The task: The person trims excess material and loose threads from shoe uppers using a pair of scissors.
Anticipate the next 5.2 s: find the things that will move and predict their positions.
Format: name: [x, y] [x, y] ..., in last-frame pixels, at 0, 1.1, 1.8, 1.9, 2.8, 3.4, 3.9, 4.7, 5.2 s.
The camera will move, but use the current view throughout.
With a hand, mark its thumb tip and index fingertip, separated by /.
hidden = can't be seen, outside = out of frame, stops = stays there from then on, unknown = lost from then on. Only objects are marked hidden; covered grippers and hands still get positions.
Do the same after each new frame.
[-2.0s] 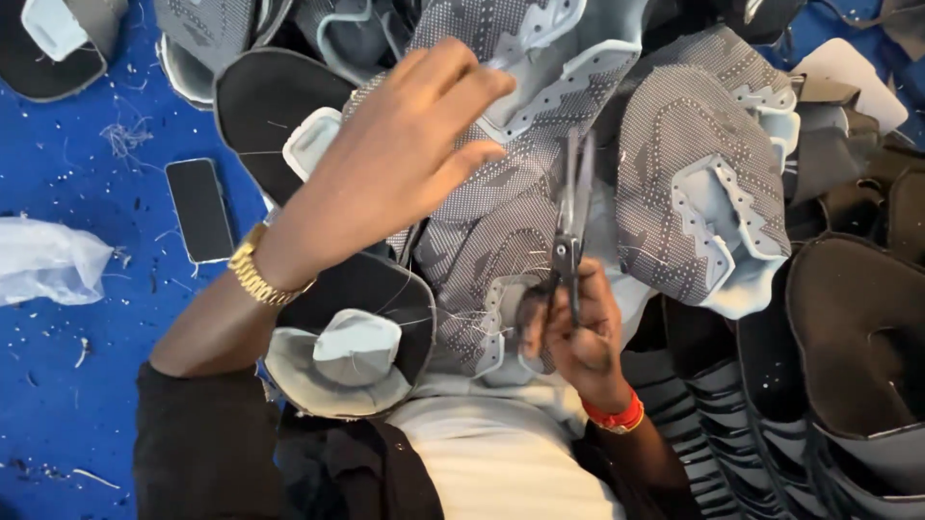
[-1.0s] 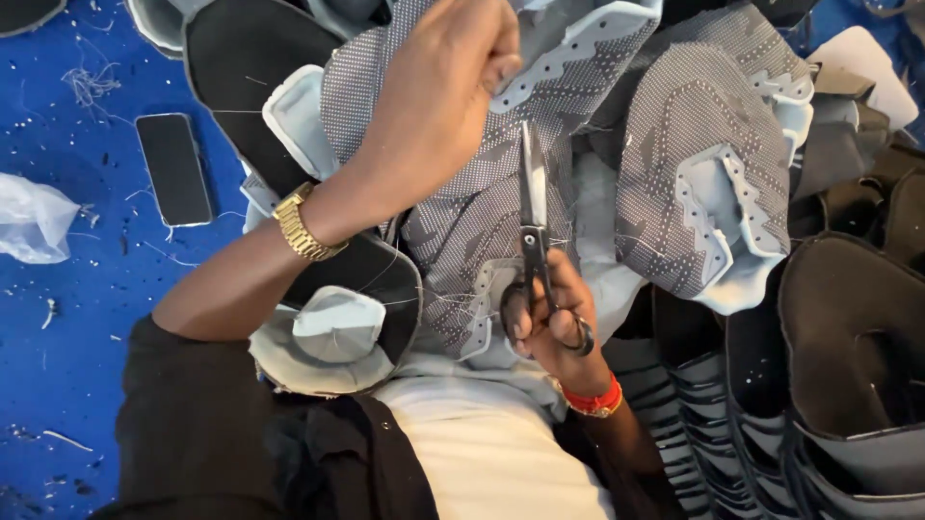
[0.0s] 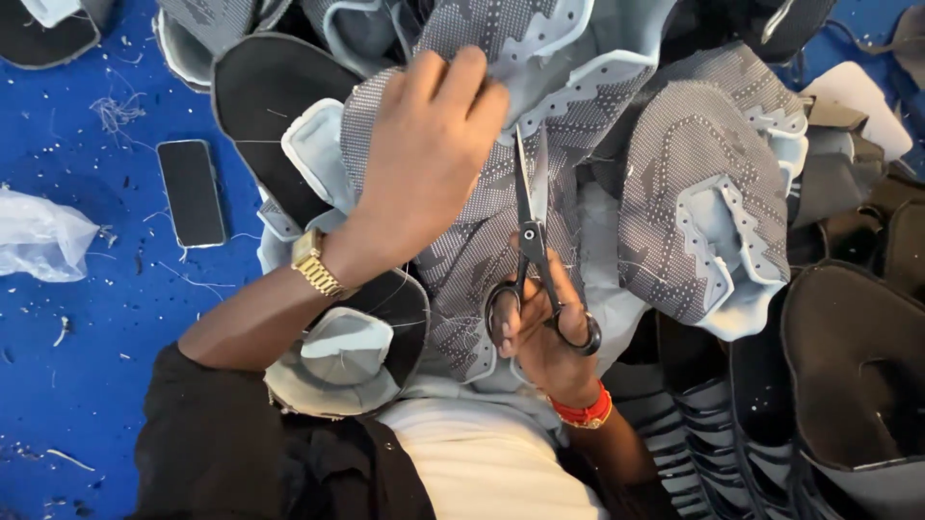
black-handled scissors: [532, 238] [502, 220] [549, 212] [535, 216] [539, 263] [538, 250] [524, 227] [515, 215] [511, 216]
grey patterned shoe upper: [535, 87] [541, 80] [556, 81] [556, 81] [544, 80] [532, 81] [537, 83] [539, 72] [532, 71]
left hand: [490, 121]/[484, 84] [480, 86]/[459, 84] [470, 82]/[424, 1] [487, 110]/[453, 9] [503, 199]/[517, 151] [512, 125]/[500, 117] [517, 94]/[489, 88] [476, 108]/[499, 67] [469, 80]/[472, 70]
right hand: [586, 310]/[516, 240] [569, 281]/[493, 233] [539, 288]/[541, 224] [524, 285]/[536, 225] [530, 340]/[534, 258] [559, 327]/[536, 253] [589, 290]/[513, 237] [562, 283]/[512, 232] [562, 285]/[517, 230]

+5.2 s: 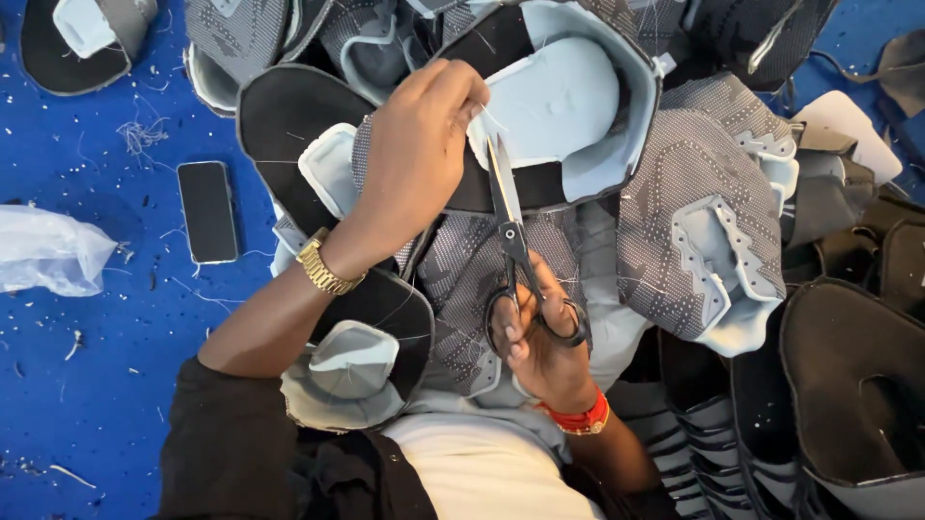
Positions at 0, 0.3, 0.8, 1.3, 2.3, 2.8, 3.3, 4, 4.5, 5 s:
black-handled scissors: [512, 237] [508, 215] [497, 260] [529, 275] [585, 242] [593, 234] [579, 223] [580, 217] [582, 234] [570, 231]
grey patterned shoe upper: [532, 104] [528, 105] [528, 111] [533, 122] [547, 130] [543, 125] [542, 127] [543, 129] [535, 123] [537, 122]
left hand: [473, 111]/[477, 102] [479, 103]/[470, 97] [506, 124]/[523, 40] [539, 110]/[551, 49] [568, 81]/[563, 64] [575, 132]/[575, 107] [574, 118]/[562, 99] [576, 109]/[570, 91] [559, 139]/[575, 113] [565, 120]/[559, 105]
right hand: [561, 302]/[517, 250] [560, 273]/[511, 233] [505, 330]/[503, 267] [507, 339]/[531, 283] [578, 321]/[578, 248] [583, 310]/[588, 244] [597, 290]/[579, 234] [597, 291]/[582, 241] [616, 301]/[586, 251] [607, 295]/[574, 254]

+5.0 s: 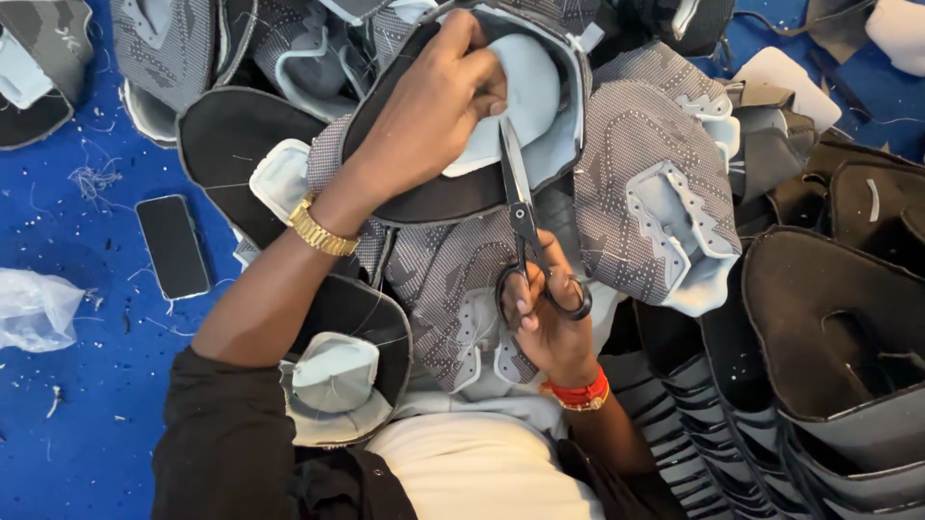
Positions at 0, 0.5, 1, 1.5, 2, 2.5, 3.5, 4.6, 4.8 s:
black-handled scissors: [522, 217] [517, 209] [527, 204] [525, 199] [545, 207] [515, 213] [544, 226] [504, 233] [504, 251]
grey patterned shoe upper: [470, 113] [469, 116] [468, 119] [468, 120] [466, 119] [466, 118] [458, 122] [472, 123] [461, 134]
left hand: [497, 107]/[488, 93] [499, 95]/[484, 86] [480, 96]/[494, 55] [477, 100]/[496, 56] [504, 132]/[507, 93] [487, 103]/[470, 90] [426, 33]/[453, 11] [452, 198]/[431, 165] [443, 238]/[423, 178]
right hand: [566, 275]/[531, 238] [547, 276]/[518, 228] [569, 263]/[532, 221] [564, 266]/[531, 219] [564, 285]/[547, 226] [560, 279]/[525, 227] [526, 301]/[541, 234] [479, 293]/[519, 238] [491, 315]/[516, 255]

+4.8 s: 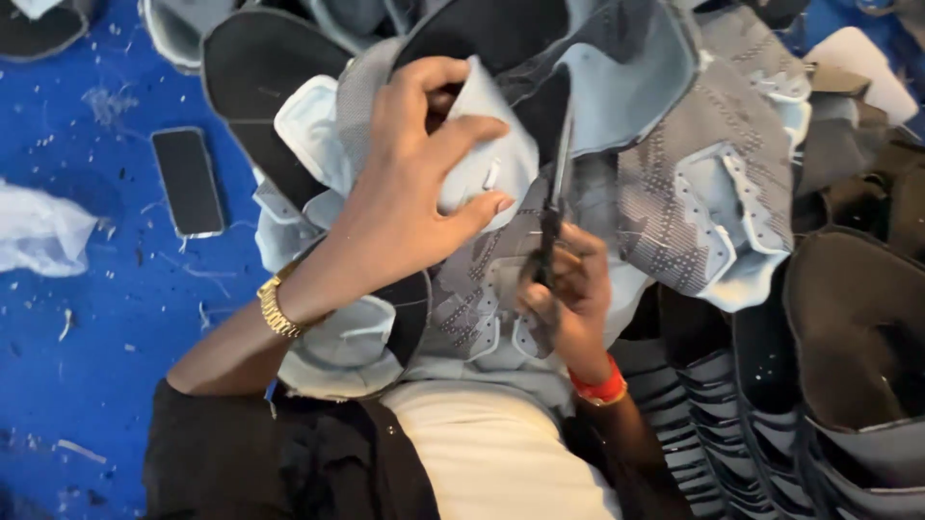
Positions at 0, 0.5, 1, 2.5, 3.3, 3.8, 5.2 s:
black-handled scissors: [551, 220] [506, 281] [508, 272] [556, 319] [555, 305] [546, 307] [539, 231]
grey patterned shoe upper: [542, 79] [540, 89] [540, 87] [586, 93] [609, 149] [610, 136] [552, 45]
left hand: [500, 197]/[491, 126] [452, 165]/[436, 155] [462, 168]/[442, 158] [475, 202]/[466, 177] [524, 221]/[549, 217] [531, 222]/[568, 193] [470, 131]/[464, 68]
right hand: [528, 285]/[561, 225] [549, 355]/[507, 284] [567, 330]/[511, 279] [618, 387]/[558, 306] [605, 392]/[563, 331] [573, 391]/[558, 316] [497, 292]/[563, 234]

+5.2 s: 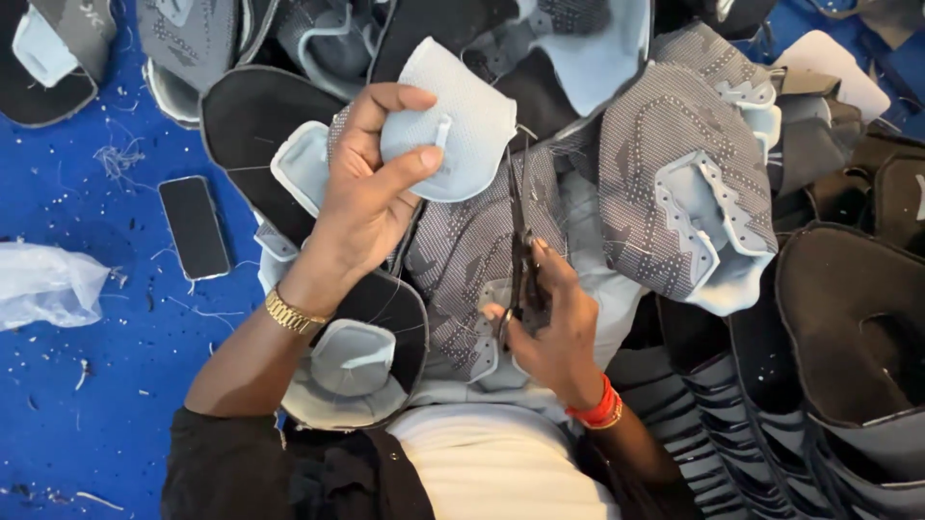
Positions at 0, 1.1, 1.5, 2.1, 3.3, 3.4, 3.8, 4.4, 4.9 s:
black-handled scissors: [520, 246] [540, 222] [537, 207] [542, 205] [700, 417] [683, 375] [620, 214] [561, 247] [604, 253]
grey patterned shoe upper: [506, 72] [521, 99] [496, 92] [497, 76] [528, 58] [610, 78] [524, 120] [533, 150] [575, 157]
left hand: [434, 159]/[422, 103] [439, 85]/[433, 19] outside [509, 194]/[529, 113] [466, 73]/[450, 31] [476, 114]/[477, 71] [450, 114]/[443, 74] [488, 154]/[497, 195] [495, 157]/[491, 133]
right hand: [486, 309]/[543, 247] [513, 273]/[547, 226] [507, 272]/[543, 221] [510, 263]/[547, 214] [513, 284]/[554, 240] [504, 287]/[543, 247] [579, 268]/[611, 207] [537, 227]/[573, 179] [577, 244]/[604, 178]

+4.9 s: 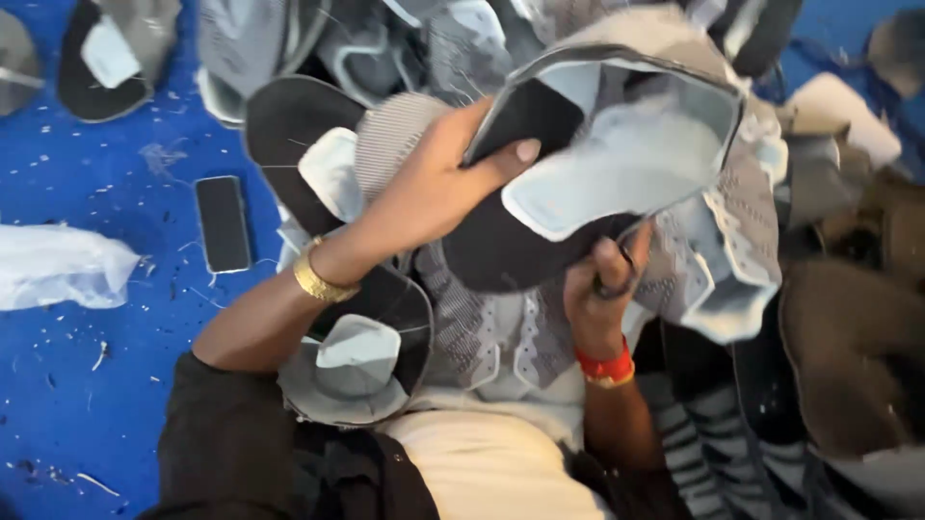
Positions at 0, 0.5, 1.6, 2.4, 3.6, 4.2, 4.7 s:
black-handled scissors: [624, 253] [645, 195] [617, 226] [537, 213] [570, 119] [621, 219] [559, 259]
grey patterned shoe upper: [600, 159] [553, 59] [709, 81] [709, 81] [709, 81] hidden hidden
grey patterned shoe upper: hidden hidden outside [433, 112] [427, 58] [470, 133] [493, 161]
grey patterned shoe upper: hidden hidden outside [667, 28] [701, 19] [614, 64] [614, 64]
left hand: [526, 148]/[522, 128] outside outside [387, 223]/[448, 168] [345, 65]/[409, 18] [389, 217]/[439, 204] [467, 225]/[489, 165]
right hand: [598, 241]/[627, 182] [611, 246]/[631, 176] [566, 282]/[608, 203] [536, 307]/[530, 209] [556, 196]/[553, 139] [574, 267]/[607, 226] [527, 325]/[568, 255]

